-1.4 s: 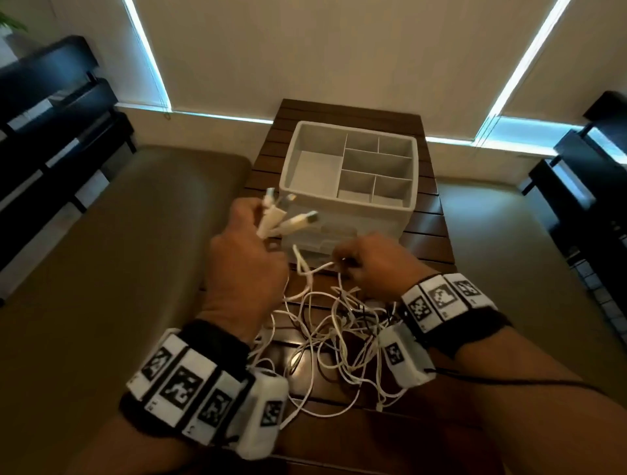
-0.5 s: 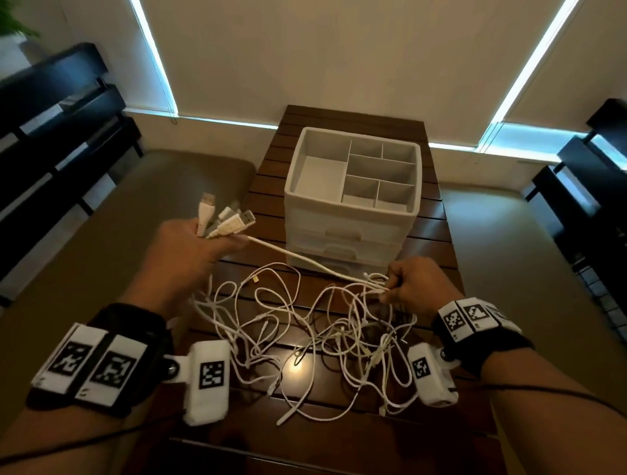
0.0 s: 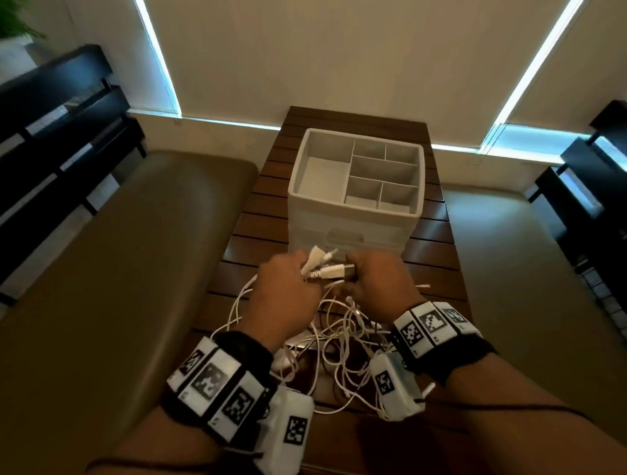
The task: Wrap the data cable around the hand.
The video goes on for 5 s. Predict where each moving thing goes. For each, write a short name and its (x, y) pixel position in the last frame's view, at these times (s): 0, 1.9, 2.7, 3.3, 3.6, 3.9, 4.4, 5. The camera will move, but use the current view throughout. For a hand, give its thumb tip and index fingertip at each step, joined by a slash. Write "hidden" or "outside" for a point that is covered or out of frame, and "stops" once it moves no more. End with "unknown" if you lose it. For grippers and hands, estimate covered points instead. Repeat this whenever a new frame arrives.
bundle of white data cables: (328, 328) (311, 296) (296, 318) (289, 328) (297, 319) (316, 319) (329, 328) (326, 322)
left hand: (322, 280)/(325, 277) (307, 206)/(301, 220) (283, 229)/(279, 251) (267, 278)/(261, 299) (283, 272)/(278, 283) (301, 277)/(294, 301) (325, 298)/(331, 305) (322, 301)/(321, 302)
right hand: (333, 284)/(343, 277) (346, 238)/(339, 241) (336, 355)/(330, 354) (325, 283)/(326, 275) (342, 283)/(342, 273) (402, 367)/(412, 361) (416, 369)/(411, 367) (367, 276)/(363, 289)

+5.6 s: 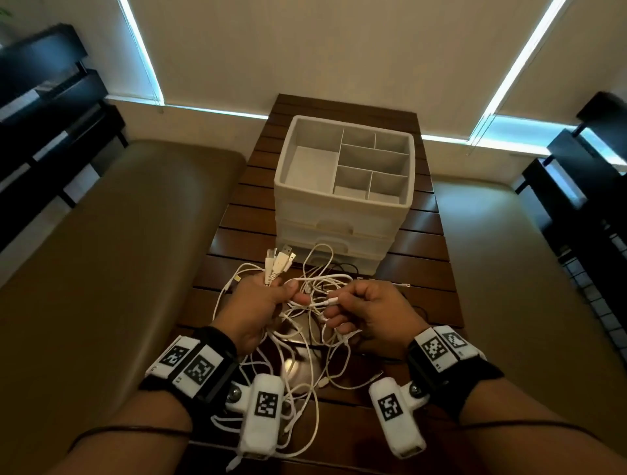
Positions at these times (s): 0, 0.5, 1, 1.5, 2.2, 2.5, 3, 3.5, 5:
bundle of white data cables: (306, 315) (322, 318) (289, 304) (279, 301) (247, 288) (230, 283) (274, 301) (303, 315) (282, 288)
left hand: (294, 284)/(294, 286) (342, 281)/(340, 268) (287, 229)/(287, 233) (274, 199)/(259, 204) (154, 128)/(146, 149) (144, 82)/(147, 127) (250, 196)/(241, 211) (320, 248)/(313, 252) unknown
right hand: (338, 293)/(329, 299) (337, 256)/(342, 267) (326, 303)/(325, 304) (337, 269)/(342, 277) (383, 326)/(386, 334) (398, 315)/(400, 340) (345, 327)/(358, 323) (308, 223)/(301, 229) (298, 328)/(295, 335)

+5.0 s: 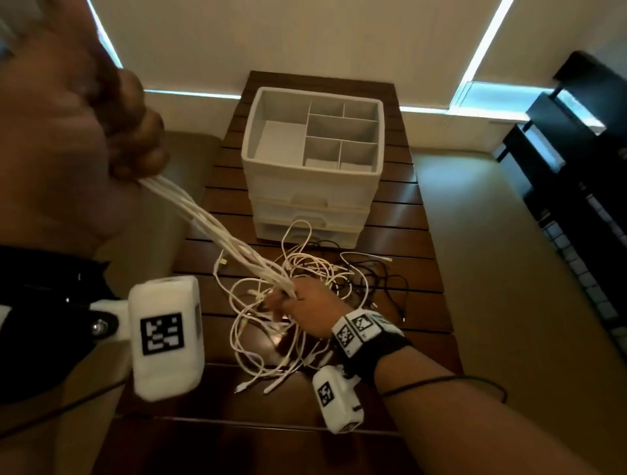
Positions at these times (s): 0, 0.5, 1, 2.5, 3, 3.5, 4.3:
bundle of white data cables: (255, 262) (228, 176) (282, 248) hidden hidden (180, 138) (202, 307)
right hand: (274, 301)/(270, 308) (316, 238)/(307, 247) (281, 201)/(274, 210) unknown

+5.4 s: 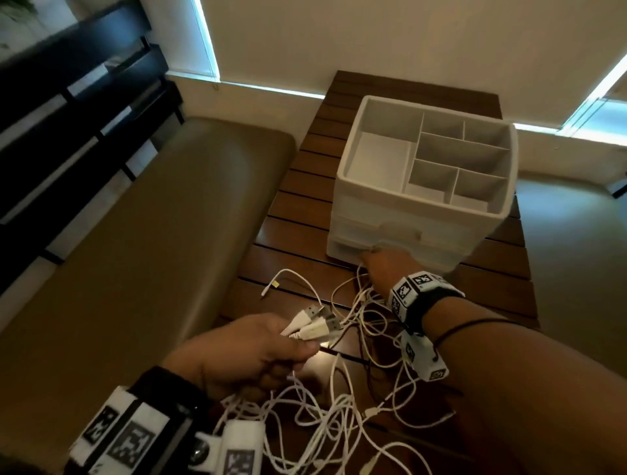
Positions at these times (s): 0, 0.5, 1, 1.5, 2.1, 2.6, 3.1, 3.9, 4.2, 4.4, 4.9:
bundle of white data cables: (318, 392) (338, 354) (361, 383) (353, 370) (363, 369) (365, 373) (343, 360) (344, 349) (348, 347) (322, 359) (370, 352)
left hand: (324, 354)/(295, 363) (332, 283)/(323, 299) (380, 296)/(377, 302) (346, 256)/(341, 292) (395, 293)/(390, 311) (380, 282)/(372, 284) (342, 235)/(326, 254) (356, 238)/(357, 249) (392, 266)/(378, 279) (363, 280)/(328, 292) (400, 285)/(395, 296)
right hand: (369, 267)/(364, 262) (368, 297)/(385, 300) (349, 344)/(373, 348) (367, 338)/(369, 347) (389, 281)/(377, 279) (394, 313)/(392, 322) (416, 299)/(420, 311) (437, 269)/(428, 267) (437, 275)/(436, 286) (449, 284)/(444, 295) (410, 287)/(413, 292)

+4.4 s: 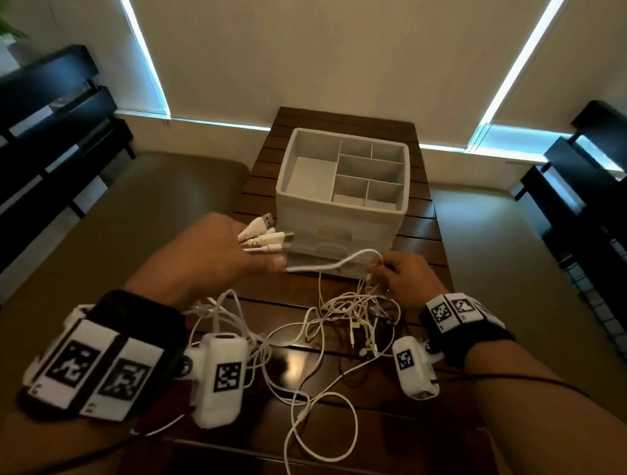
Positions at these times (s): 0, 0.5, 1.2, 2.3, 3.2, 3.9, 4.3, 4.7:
bundle of white data cables: (269, 333) (308, 322) (269, 333) (283, 330) (304, 322) (315, 316) (324, 320) (324, 323)
black data cable: (396, 301) (396, 301) (396, 301) (396, 301) (396, 301) (385, 284) (367, 283) (340, 275)
left hand: (289, 258)/(262, 268) (321, 263)/(318, 270) (276, 283)/(272, 289) (284, 241)/(263, 259) (320, 249)/(303, 265) (342, 252)/(336, 259) (365, 268)/(362, 263) (335, 231)/(338, 255)
right hand: (370, 268)/(368, 277) (337, 270)/(341, 275) (373, 249)/(370, 260) (397, 423)/(389, 431) (382, 329)/(398, 300) (387, 258)/(386, 261) (367, 234)/(367, 237) (338, 289)/(338, 291)

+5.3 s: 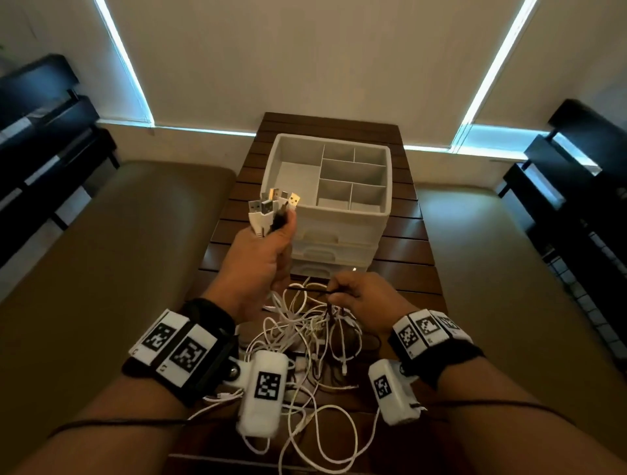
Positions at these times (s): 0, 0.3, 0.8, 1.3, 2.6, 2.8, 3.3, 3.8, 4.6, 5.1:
bundle of white data cables: (292, 328) (293, 329) (295, 328) (307, 333) (305, 327) (308, 324) (290, 328) (306, 322) (273, 324) (277, 338)
black data cable: (323, 294) (327, 282) (332, 279) (314, 283) (342, 280) (349, 283) (317, 255) (348, 255) (315, 236) (282, 340)
left hand: (295, 215)/(285, 239) (315, 239)/(313, 259) (294, 254)/(292, 269) (320, 261)/(318, 215) (338, 255)/(318, 261) (324, 267)/(304, 274) (277, 225)/(270, 237) (339, 223)/(315, 186) (269, 206)/(259, 221) (274, 234)/(258, 250)
right hand: (328, 296)/(327, 298) (331, 277)/(326, 278) (327, 282)/(331, 283) (315, 271)/(309, 278) (322, 255)/(304, 251) (329, 251)/(320, 249) (346, 293)/(345, 296) (337, 244)/(332, 249) (378, 253)/(384, 241) (378, 362)/(373, 359)

